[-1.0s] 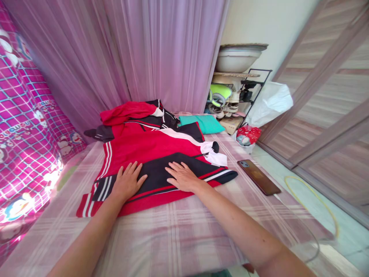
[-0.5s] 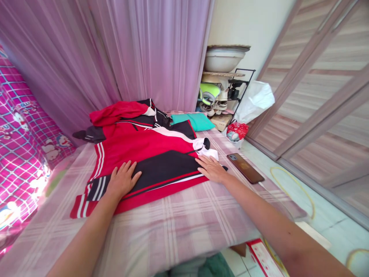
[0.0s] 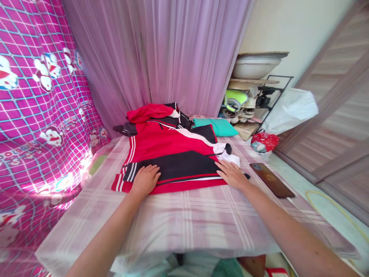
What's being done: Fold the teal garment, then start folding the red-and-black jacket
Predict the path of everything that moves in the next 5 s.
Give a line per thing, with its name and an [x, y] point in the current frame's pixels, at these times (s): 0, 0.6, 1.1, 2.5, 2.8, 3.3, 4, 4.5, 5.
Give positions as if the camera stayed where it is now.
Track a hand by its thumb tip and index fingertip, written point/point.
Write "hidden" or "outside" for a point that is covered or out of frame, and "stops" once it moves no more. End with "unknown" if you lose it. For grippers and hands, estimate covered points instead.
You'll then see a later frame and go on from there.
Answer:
left hand: [159, 173]/[160, 168] [137, 157]/[132, 157] [157, 166]/[156, 160] [158, 171]/[157, 162] stops
right hand: [218, 170]/[214, 163] [218, 170]/[214, 163] [216, 169]/[214, 163] [235, 155]/[235, 147] [233, 155]/[233, 152] [240, 161]/[234, 158] [212, 161]/[217, 155] [213, 159]/[214, 152] [198, 168]/[197, 160]

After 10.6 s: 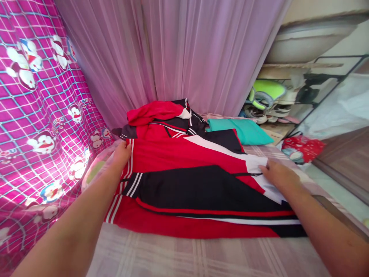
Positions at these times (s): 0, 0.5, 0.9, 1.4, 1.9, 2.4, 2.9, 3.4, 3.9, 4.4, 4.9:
red-and-black jacket with white collar: [193, 175] [194, 177] [194, 175] [192, 180] [188, 176] stops
left hand: [134, 145]/[131, 143] [125, 182]/[127, 185] [121, 197]/[121, 200] [113, 189]/[118, 181] [156, 197]/[155, 181] stops
right hand: [261, 164]/[265, 168] [262, 171]/[266, 167] [260, 177]/[258, 167] [260, 175]/[262, 166] [222, 185]/[222, 172] [229, 162]/[232, 157] [208, 155]/[207, 149] [186, 152]/[185, 150] [173, 143]/[173, 139] [174, 138]/[174, 131] [217, 166]/[216, 158]

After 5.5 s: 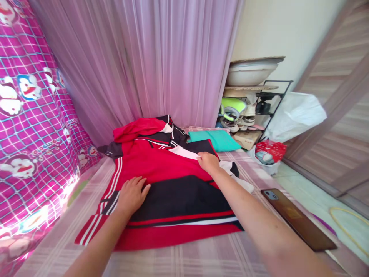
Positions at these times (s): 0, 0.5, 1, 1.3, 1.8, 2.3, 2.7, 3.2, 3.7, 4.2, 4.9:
left hand: [149, 185]/[146, 180] [151, 189]/[149, 180] [151, 190]/[149, 180] [151, 189]/[148, 179] [151, 187]/[148, 177] [151, 187]/[148, 177] [151, 187]/[148, 178] [151, 187]/[148, 177] [151, 185]/[147, 176] [143, 211]/[146, 207] [121, 237]/[134, 224]
right hand: [198, 157]/[197, 157] [191, 148]/[192, 148] [188, 147]/[189, 148] [181, 162]/[180, 157] [214, 169]/[215, 168] [217, 158]/[219, 157] [218, 157]/[220, 157] [207, 170]/[208, 164] [212, 188]/[210, 179] [235, 215]/[225, 210] [258, 228]/[243, 224]

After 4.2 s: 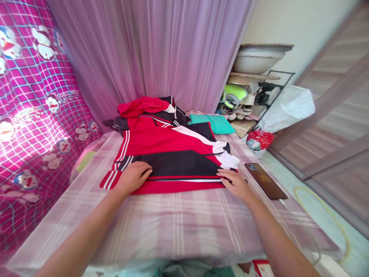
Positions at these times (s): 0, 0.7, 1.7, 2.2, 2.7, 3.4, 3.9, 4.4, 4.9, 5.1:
red-and-black jacket with white collar: [172, 156] [172, 157] [174, 160] [176, 160] [177, 160] [179, 162] [177, 162] stops
left hand: [152, 170]/[152, 170] [134, 188]/[142, 181] [159, 167]/[157, 156] [158, 167]/[156, 157] [158, 168]/[156, 158] [151, 148]/[149, 148] unknown
right hand: [222, 178]/[215, 175] [237, 186]/[227, 184] [199, 164]/[198, 159] [195, 144]/[188, 143] [211, 148]/[208, 144] [212, 147]/[211, 143] [211, 146]/[210, 143] stops

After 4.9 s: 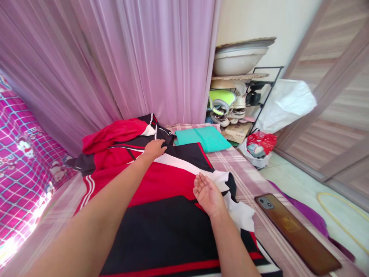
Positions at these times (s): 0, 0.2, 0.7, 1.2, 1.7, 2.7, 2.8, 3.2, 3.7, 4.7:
red-and-black jacket with white collar: [164, 202] [163, 201] [169, 206] [167, 207] [167, 204] [163, 205] [163, 205] [164, 206] [165, 209] [164, 211]
left hand: [165, 147]/[165, 142] [170, 147]/[168, 144] [166, 183]/[174, 184] [178, 170]/[174, 164] [157, 116]/[159, 114] [170, 168]/[164, 163] [170, 170]/[164, 163] [167, 166]/[161, 161] [165, 171]/[162, 164] [170, 174]/[171, 171]
right hand: [201, 177]/[200, 174] [201, 176]/[200, 174] [231, 175]/[225, 186] [229, 177]/[222, 188] [225, 178]/[217, 186] [222, 183]/[214, 186] [221, 182]/[213, 184] [219, 182]/[208, 178] [213, 177]/[207, 174] [205, 175]/[202, 173]

